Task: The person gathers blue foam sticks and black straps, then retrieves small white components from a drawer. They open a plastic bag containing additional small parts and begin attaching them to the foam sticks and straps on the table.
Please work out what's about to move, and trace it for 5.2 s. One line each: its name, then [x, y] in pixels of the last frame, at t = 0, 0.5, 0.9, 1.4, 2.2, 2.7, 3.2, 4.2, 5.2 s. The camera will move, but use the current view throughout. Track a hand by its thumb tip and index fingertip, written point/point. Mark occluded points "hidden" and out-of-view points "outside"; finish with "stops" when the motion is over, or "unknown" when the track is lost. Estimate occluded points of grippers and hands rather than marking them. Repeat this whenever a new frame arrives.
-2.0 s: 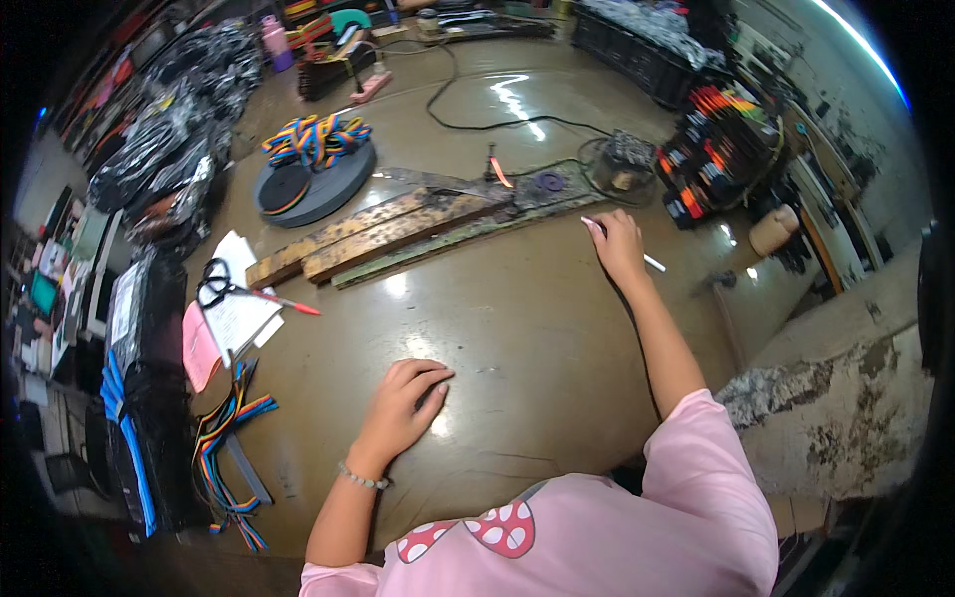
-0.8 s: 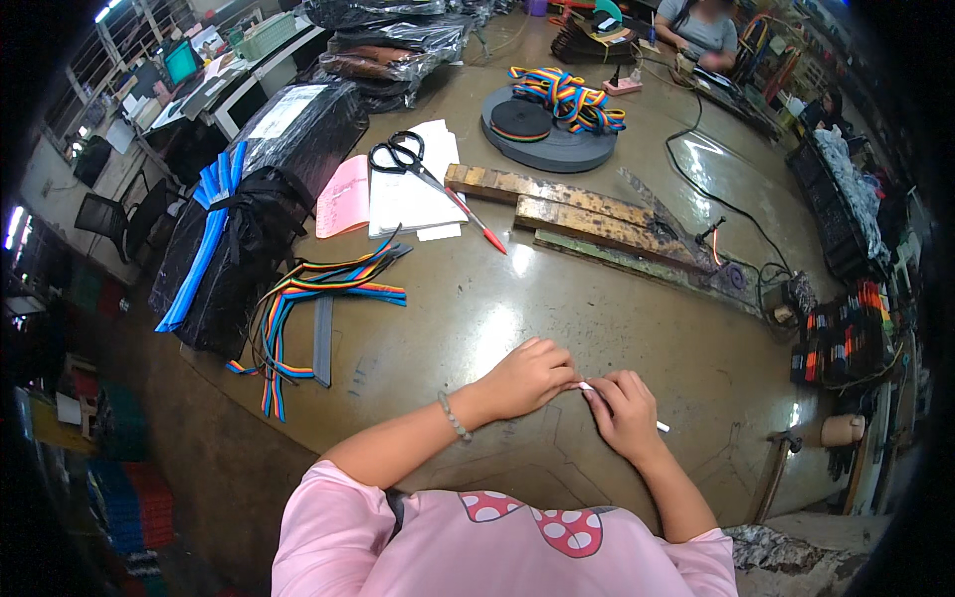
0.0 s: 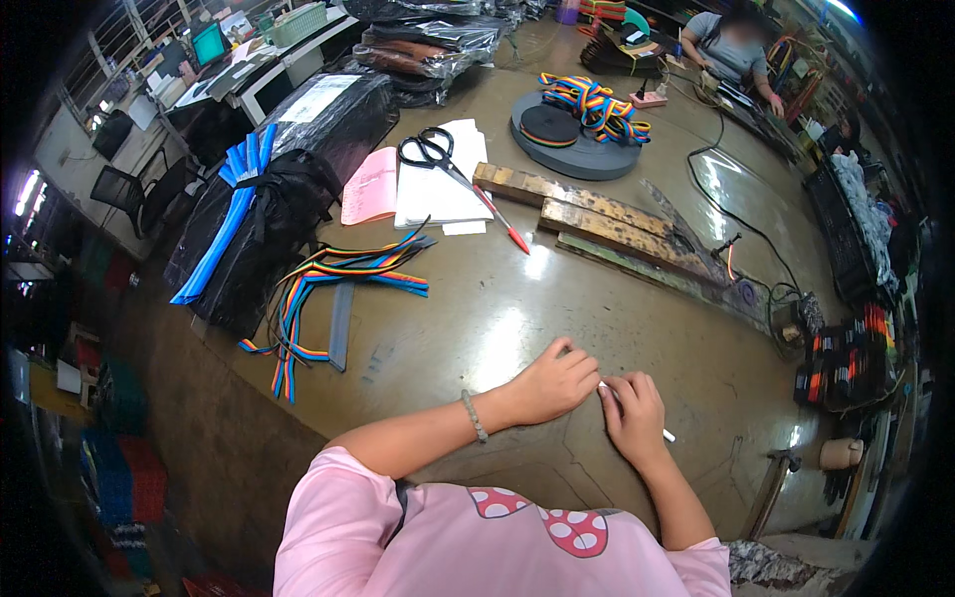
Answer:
thin white stick: [636, 410] [675, 403] [739, 402] [769, 390] [769, 390] [769, 390] [769, 390] [769, 390] hidden
bundle of blue foam sticks with black straps: [239, 203] [239, 203] [237, 208] [225, 205] [505, 384] [533, 377] stops
bunch of rainbow striped straps: [306, 273] [306, 273] [306, 273] [306, 273] [306, 273] [305, 267] [287, 220] [344, 272] [251, 588]
left hand: [584, 389]/[586, 381] [365, 209]/[360, 204] [255, 206]/[231, 210] [234, 210]/[221, 207] [487, 417]/[498, 366] [310, 291]/[305, 260] [299, 225]/[284, 227] [360, 285]/[348, 285] [259, 594]/[245, 593]
right hand: [606, 393]/[611, 385] [658, 374]/[662, 367] [736, 367]/[744, 364] [526, 183]/[526, 171] [643, 320]/[635, 308] [683, 411]/[673, 409] [672, 415]/[667, 413] [639, 405]/[639, 404] [347, 536]/[357, 510]

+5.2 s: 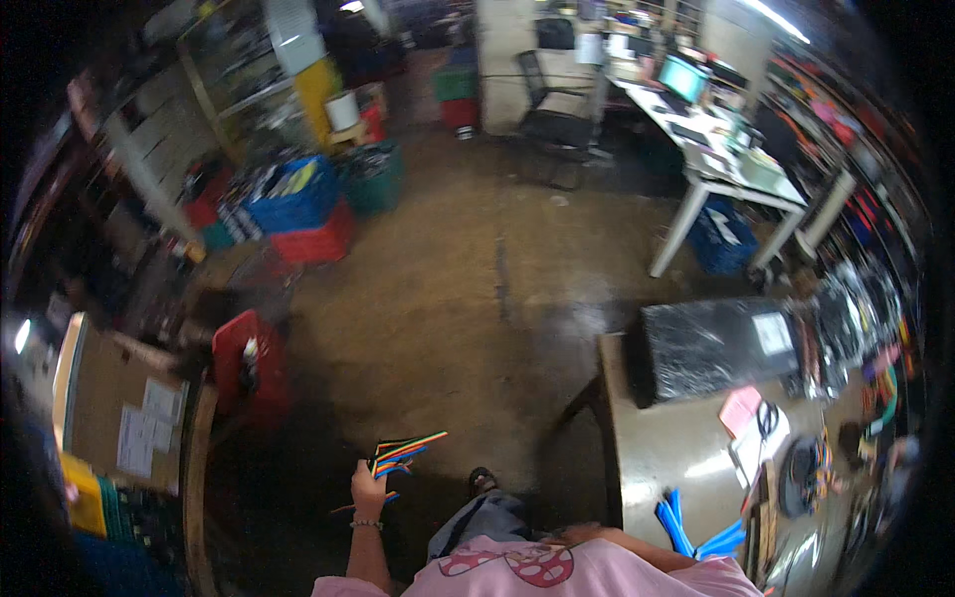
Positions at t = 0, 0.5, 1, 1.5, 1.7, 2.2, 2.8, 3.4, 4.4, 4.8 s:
bunch of rainbow striped straps: [379, 463] [367, 579] outside outside outside hidden hidden hidden hidden hidden
left hand: [383, 475]/[367, 459] [373, 575]/[358, 581] outside outside outside unknown
right hand: [553, 540]/[557, 527] [449, 503]/[453, 503] [379, 526]/[388, 523] outside outside unknown

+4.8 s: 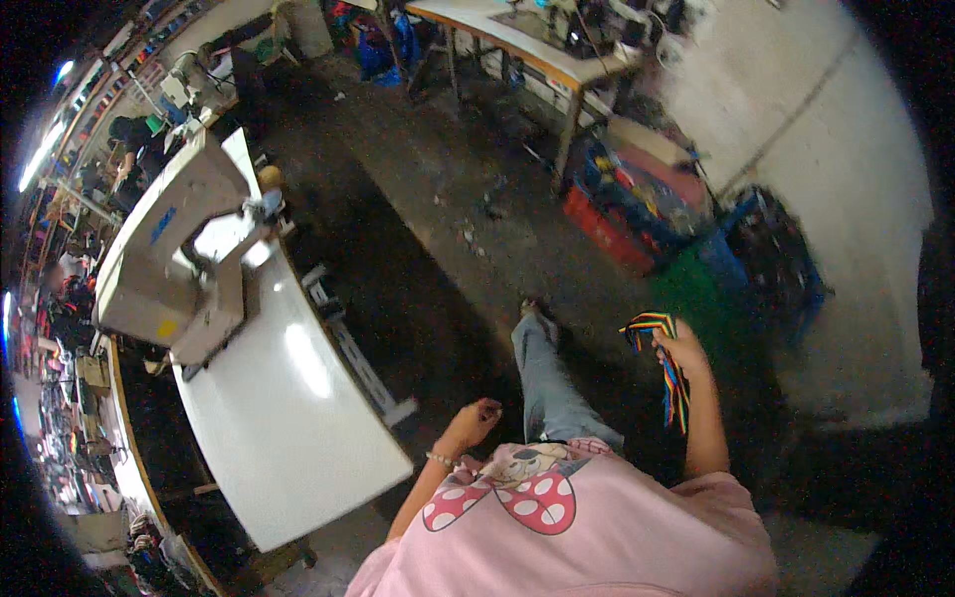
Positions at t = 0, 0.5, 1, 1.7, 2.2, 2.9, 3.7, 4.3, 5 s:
bunch of rainbow striped straps: [664, 328] [489, 58] outside [483, 15] hidden hidden hidden hidden hidden
left hand: [498, 419]/[498, 410] [404, 349]/[410, 353] [370, 183]/[371, 189] [510, 212]/[517, 221] [591, 273]/[592, 278] [631, 567]/[632, 564] outside outside outside
right hand: [651, 332]/[653, 329] [487, 50]/[485, 64] outside [488, 5]/[494, 1] [456, 207]/[448, 214] [515, 504]/[511, 500] [336, 588]/[335, 577] outside outside

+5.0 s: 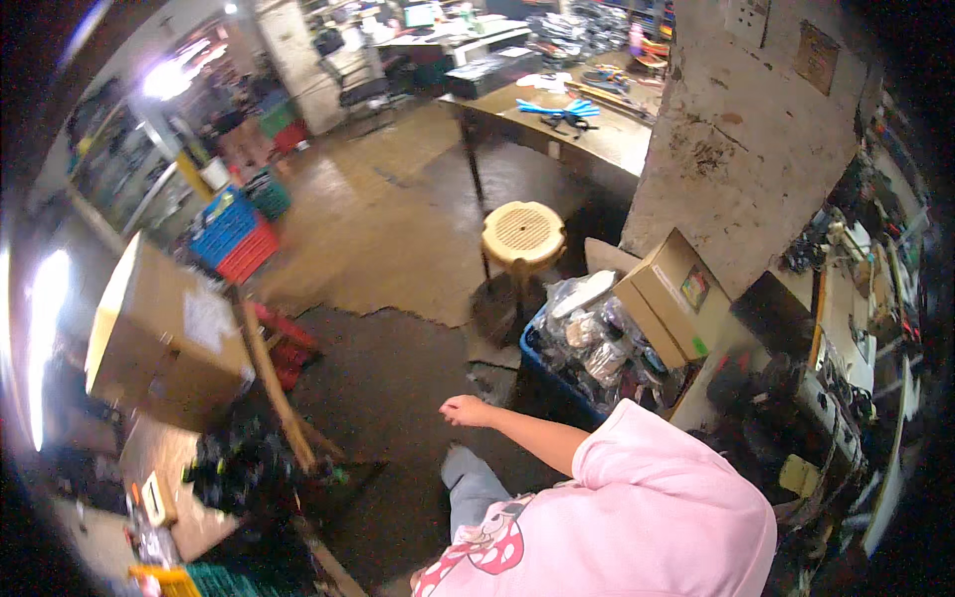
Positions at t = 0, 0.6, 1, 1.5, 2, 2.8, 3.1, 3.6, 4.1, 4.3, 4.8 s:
wooden drawer: hidden [598, 170] [598, 170] hidden hidden hidden hidden [612, 220] [608, 216] [590, 221] [588, 197]
clear plastic bag: hidden hidden hidden hidden hidden hidden hidden hidden hidden [615, 218] [601, 178]
left hand: [430, 543]/[433, 546] [355, 279]/[357, 283] [406, 240]/[405, 245] [469, 152]/[467, 155] [507, 188]/[508, 193] [550, 211]/[554, 211] [547, 210]/[554, 208] [547, 215]/[548, 217] [536, 171]/[536, 177] [545, 147]/[549, 151] [580, 183]/[591, 181]
right hand: [447, 412]/[448, 414] [539, 341]/[545, 351] [503, 185]/[505, 192] [504, 249]/[509, 258] [603, 154]/[606, 158] [614, 157]/[621, 157] [608, 171]/[620, 170] [625, 223]/[622, 218] [609, 221]/[607, 216] [595, 226]/[594, 224] [603, 192]/[612, 186]

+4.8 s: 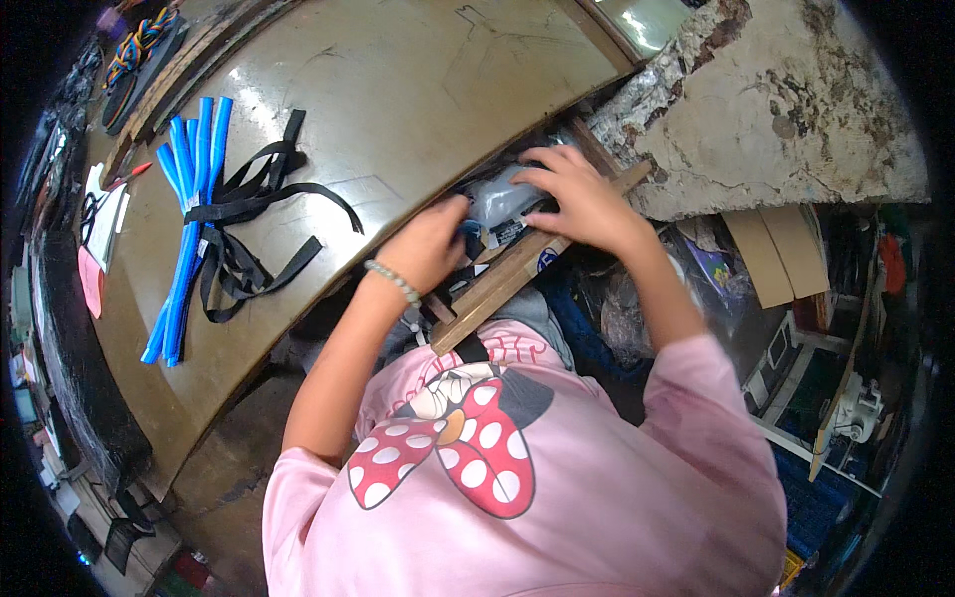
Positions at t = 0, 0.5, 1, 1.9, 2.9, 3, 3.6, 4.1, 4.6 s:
clear plastic bag: [504, 194] [531, 154] [534, 143] [490, 167] [490, 167] [490, 167] [490, 167] [490, 167] [512, 182]
small white printed labels: hidden [486, 223] [492, 235] [452, 251] [341, 248] [339, 240] [303, 241] [309, 233] [331, 274]
small black label with white ends: hidden [526, 202] [526, 202] [528, 206] [367, 208] [365, 200] [340, 169] hidden hidden
left hand: [457, 245]/[463, 215] [476, 254]/[470, 231] [477, 249]/[471, 240] [426, 262]/[417, 245] [312, 263]/[307, 231] [302, 249]/[292, 213] [284, 227]/[306, 204] [289, 232]/[311, 211] [318, 241]/[343, 262]
right hand: [541, 207]/[536, 175] [559, 151]/[560, 143] [557, 150]/[562, 143] [543, 205]/[538, 194] [368, 237]/[362, 232] [358, 224]/[353, 219] [325, 190]/[318, 181] [346, 243]/[291, 227] [546, 185]/[543, 159]

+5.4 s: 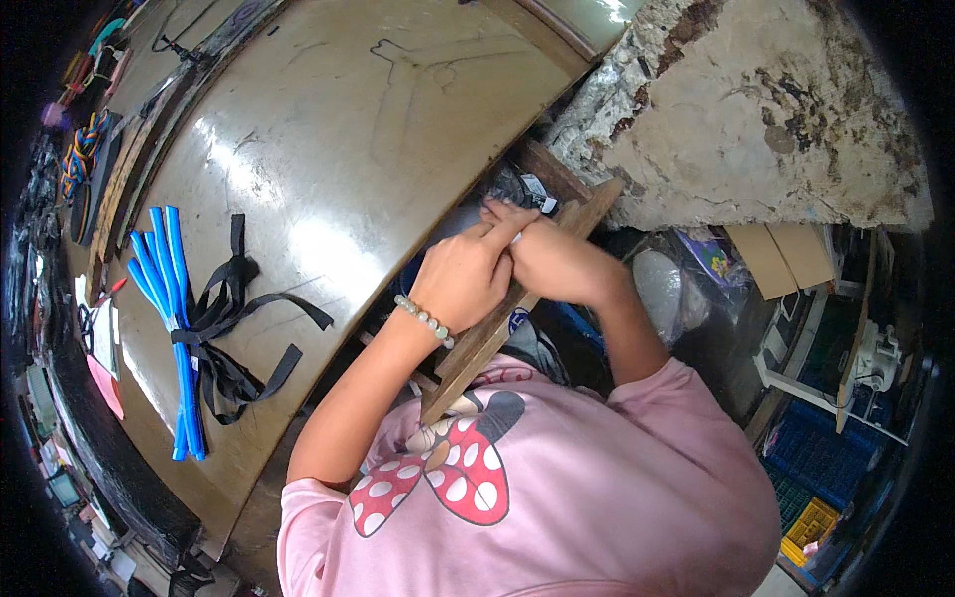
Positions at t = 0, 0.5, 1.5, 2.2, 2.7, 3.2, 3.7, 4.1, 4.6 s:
clear plastic bag: [475, 218] [487, 198] [463, 245] stops
small white printed labels: hidden hidden [446, 288] [321, 335] [328, 332] [297, 349] [274, 357] stops
small black label with white ends: [534, 191] [527, 194] [492, 269] [328, 299] [318, 313] [381, 221] [492, 69] [474, 81] [466, 90]
left hand: [500, 254]/[522, 213] [474, 243]/[494, 212] [425, 289]/[440, 292] [361, 342]/[283, 289] [308, 325]/[341, 303] [267, 341]/[273, 295] [244, 340]/[254, 309] [246, 335]/[261, 327] [240, 342]/[251, 332]
right hand: [509, 251]/[491, 217] [548, 201]/[550, 202] [508, 277]/[497, 257] [364, 317]/[362, 307] [352, 327]/[350, 320] [408, 238]/[409, 225] [508, 85]/[507, 77] [492, 93]/[496, 86] [488, 102]/[490, 97]

